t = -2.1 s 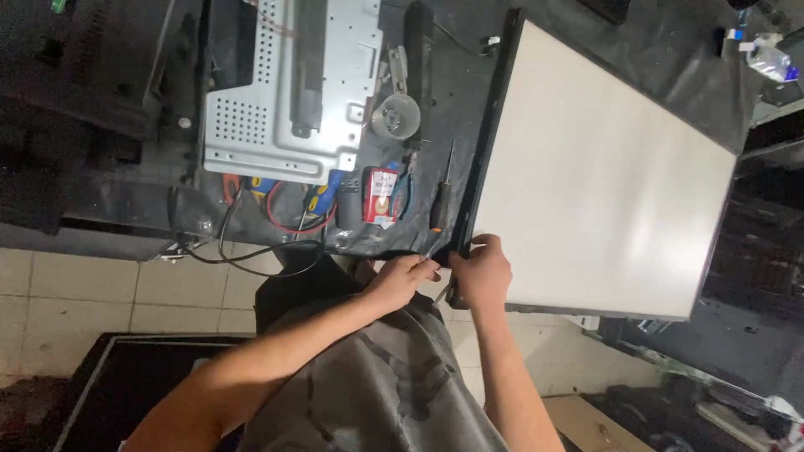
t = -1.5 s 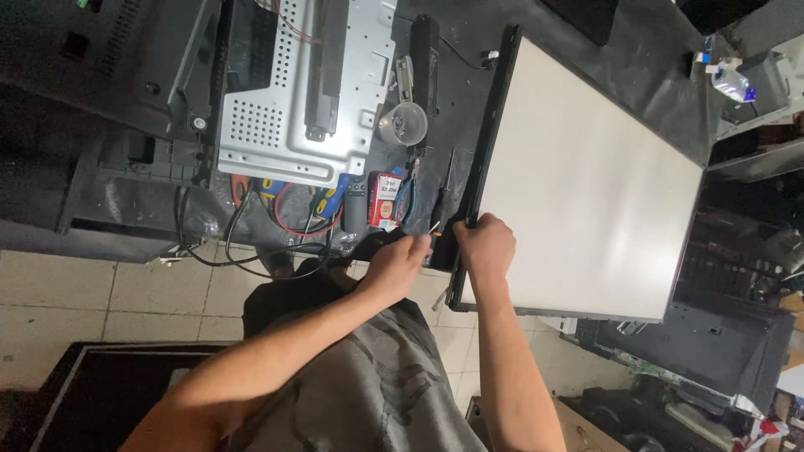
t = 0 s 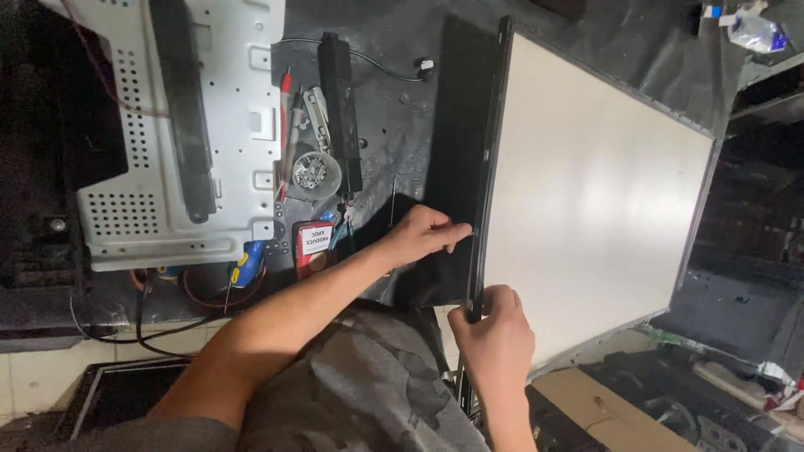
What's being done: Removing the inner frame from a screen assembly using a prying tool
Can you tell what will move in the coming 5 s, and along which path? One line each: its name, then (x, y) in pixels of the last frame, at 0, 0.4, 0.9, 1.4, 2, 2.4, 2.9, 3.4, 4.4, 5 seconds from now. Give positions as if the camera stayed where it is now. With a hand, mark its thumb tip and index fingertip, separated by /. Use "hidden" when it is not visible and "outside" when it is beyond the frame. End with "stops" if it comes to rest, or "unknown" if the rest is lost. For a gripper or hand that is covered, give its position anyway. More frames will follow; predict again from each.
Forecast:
white screen panel with black frame: (597, 207) (597, 192) (594, 193) (598, 193) (597, 189) (599, 191) (601, 190) (595, 187) (603, 199) (600, 194)
small yellow-handled screwdriver: (467, 232) (464, 222) (465, 156) (486, 62) (492, 53) (489, 57) (491, 60) (499, 57) (476, 67) (484, 59)
left hand: (470, 230)/(446, 254) (465, 219)/(435, 244) (459, 156)/(453, 185) (481, 53)/(453, 98) (480, 41)/(474, 84) (473, 60)/(471, 88) (481, 61)/(470, 85) (494, 48)/(471, 69) (459, 44)/(457, 85) (469, 49)/(452, 67)
right hand: (459, 313)/(482, 310) (456, 282)/(484, 299) (452, 286)/(487, 289) (465, 305)/(491, 292) stops

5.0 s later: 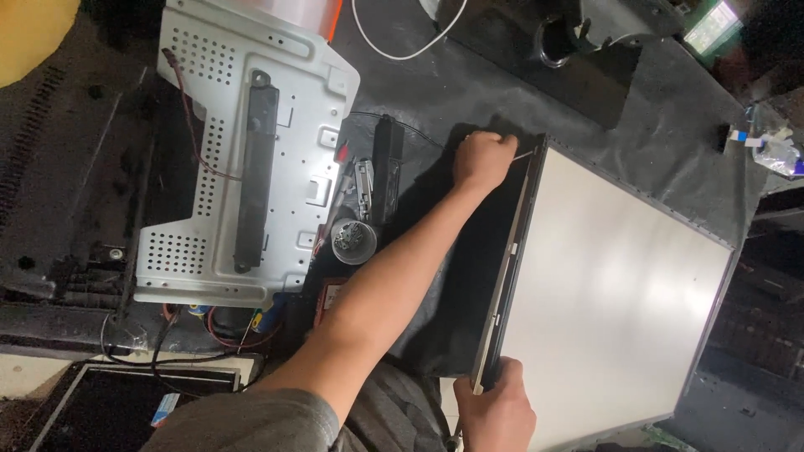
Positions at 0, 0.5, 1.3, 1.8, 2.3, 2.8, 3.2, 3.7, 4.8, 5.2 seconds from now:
white screen panel with black frame: (613, 301) (615, 302) (599, 302) (585, 307) (590, 312) (553, 291) (514, 252) (511, 222) (511, 222) (707, 409)
small yellow-handled screwdriver: (519, 156) (523, 159) (502, 192) (490, 212) (506, 213) (548, 361) outside outside outside (730, 442)
left hand: (507, 143)/(489, 157) (513, 157)/(508, 168) (526, 190)/(496, 203) (480, 212)/(470, 209) (491, 214)/(479, 207) (488, 216)/(478, 203) (496, 237)/(491, 216) outside (665, 423)/(667, 415) (673, 428)/(669, 422)
right hand: (465, 380)/(492, 375) (460, 376)/(491, 373) (445, 360)/(468, 355) (431, 317)/(456, 335) (472, 234)/(478, 240) (454, 341)/(457, 339) outside outside outside (733, 449)/(725, 441)

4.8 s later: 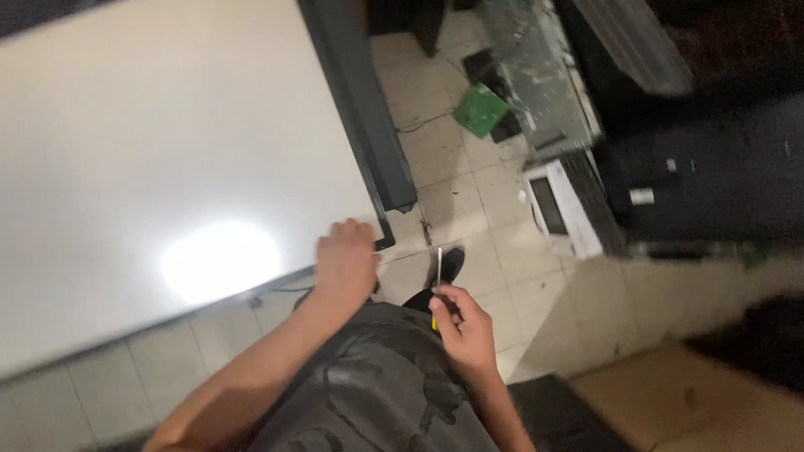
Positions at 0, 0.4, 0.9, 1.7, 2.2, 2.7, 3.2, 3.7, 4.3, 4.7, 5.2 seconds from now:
white screen panel with black frame: (157, 157) (156, 215) (152, 198) (167, 174) (218, 143) (233, 140) (244, 140) (238, 143) (231, 137) (220, 133) (210, 128)
small yellow-handled screwdriver: (437, 288) (512, 222) (472, 255) (419, 220) (399, 220) (392, 226) (393, 218) (396, 212) (426, 218) (447, 191) (393, 126)
left hand: (377, 257)/(363, 245) (336, 261)/(335, 255) (415, 237)/(378, 251) (393, 234)/(378, 228) (398, 229)/(379, 229) (392, 232)/(379, 232) (396, 226)/(381, 229) (397, 230)/(376, 233) (404, 202)/(379, 218) (386, 204)/(376, 214) (398, 198)/(374, 196)
right hand: (435, 304)/(434, 294) (516, 231)/(510, 227) (477, 262)/(472, 255) (424, 219)/(429, 241) (403, 219)/(390, 220) (395, 221)/(384, 219) (395, 220)/(385, 219) (396, 219)/(387, 220) (432, 216)/(422, 221) (456, 194)/(447, 200) (388, 128)/(384, 152)

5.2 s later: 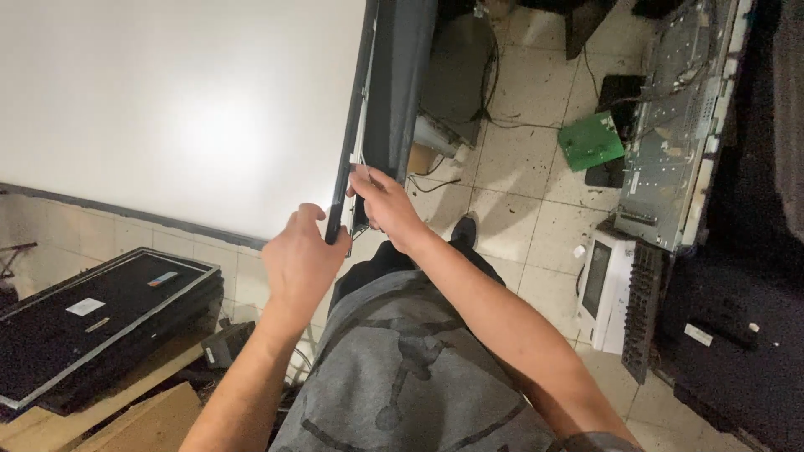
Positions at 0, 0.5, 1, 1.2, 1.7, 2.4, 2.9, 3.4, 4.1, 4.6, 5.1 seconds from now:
white screen panel with black frame: (170, 107) (158, 60) (178, 17) (181, 3) (209, 48) (233, 107) (219, 120) (208, 113) (178, 115) (191, 58) outside
small yellow-handled screwdriver: (363, 166) (371, 164) (371, 147) (406, 87) (382, 76) (352, 182) (342, 173) (333, 166) (329, 177) (352, 116) outside
left hand: (342, 233)/(320, 220) (356, 118)/(337, 99) (370, 46)/(362, 17) (370, 53)/(354, 47) (339, 110)/(348, 154) (285, 144)/(329, 179) (309, 162)/(329, 191) (206, 185)/(208, 184) (233, 163)/(237, 174) (396, 10)/(366, 18) (381, 24)/(368, 17)
right hand: (352, 168)/(342, 186) (351, 166)/(355, 161) (371, 162)/(362, 163) (397, 100)/(391, 109) (367, 103)/(372, 108) (345, 186)/(346, 172) (341, 182)/(336, 174) (338, 180)/(329, 170) (339, 189)/(328, 177) (354, 130)/(368, 135) outside/(415, 2)

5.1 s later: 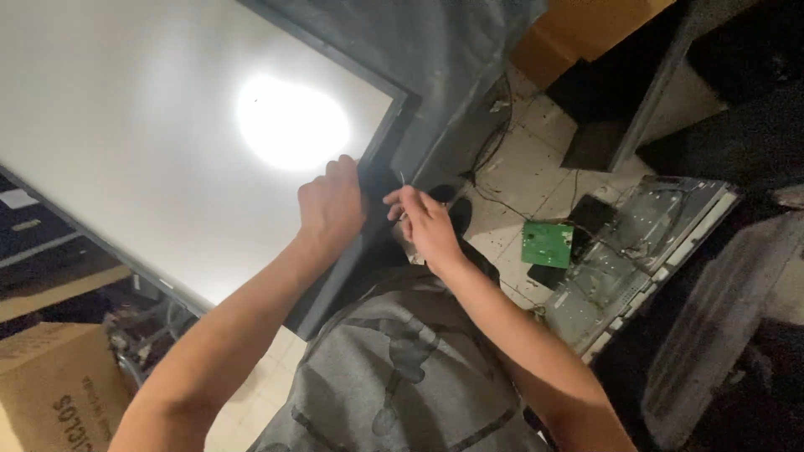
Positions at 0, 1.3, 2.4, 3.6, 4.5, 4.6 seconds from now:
small yellow-handled screwdriver: (404, 188) (374, 166) (372, 118) (420, 179) (372, 123) (370, 122)
left hand: (352, 196)/(345, 183) (332, 207)/(319, 192) (331, 206)/(320, 190) (335, 199)/(325, 190) (325, 206)/(311, 194) (324, 209)/(310, 196)
right hand: (408, 188)/(386, 199) (376, 139)/(374, 124) (375, 125)/(373, 107) (422, 188)/(405, 195) (382, 126)/(369, 168) (379, 125)/(371, 167)

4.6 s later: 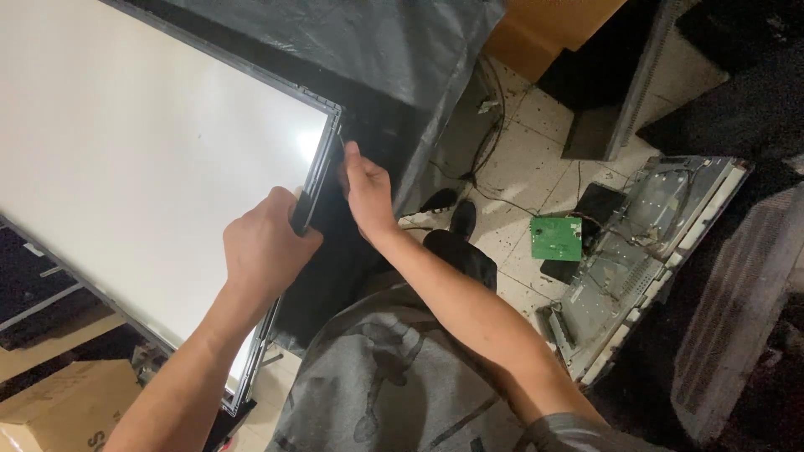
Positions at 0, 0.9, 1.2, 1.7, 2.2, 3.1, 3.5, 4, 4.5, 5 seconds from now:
white screen panel with black frame: (144, 182) (138, 169) (160, 166) (158, 174) (143, 197) (152, 229) (147, 219) (150, 218) (176, 193) (181, 167)
small yellow-handled screwdriver: (344, 144) (341, 135) (381, 149) (404, 146) (422, 202) (317, 121) (332, 80) (328, 82) (349, 98) (335, 146)
left hand: (306, 235)/(291, 223) (307, 229)/(296, 218) (328, 226)/(320, 212) (350, 230)/(326, 217) (351, 198)/(332, 193) (354, 203)/(341, 195) (366, 162)/(346, 171) (372, 139)/(359, 157) (375, 173)/(345, 176) (362, 176)/(331, 188)
right hand: (353, 146)/(351, 188) (348, 132)/(357, 177) (391, 151)/(411, 194) (410, 148)/(403, 184) (426, 204)/(420, 234) (332, 171)/(341, 126) (322, 102)/(351, 110) (319, 93)/(347, 113) (347, 88)/(350, 119) (342, 150)/(336, 156)

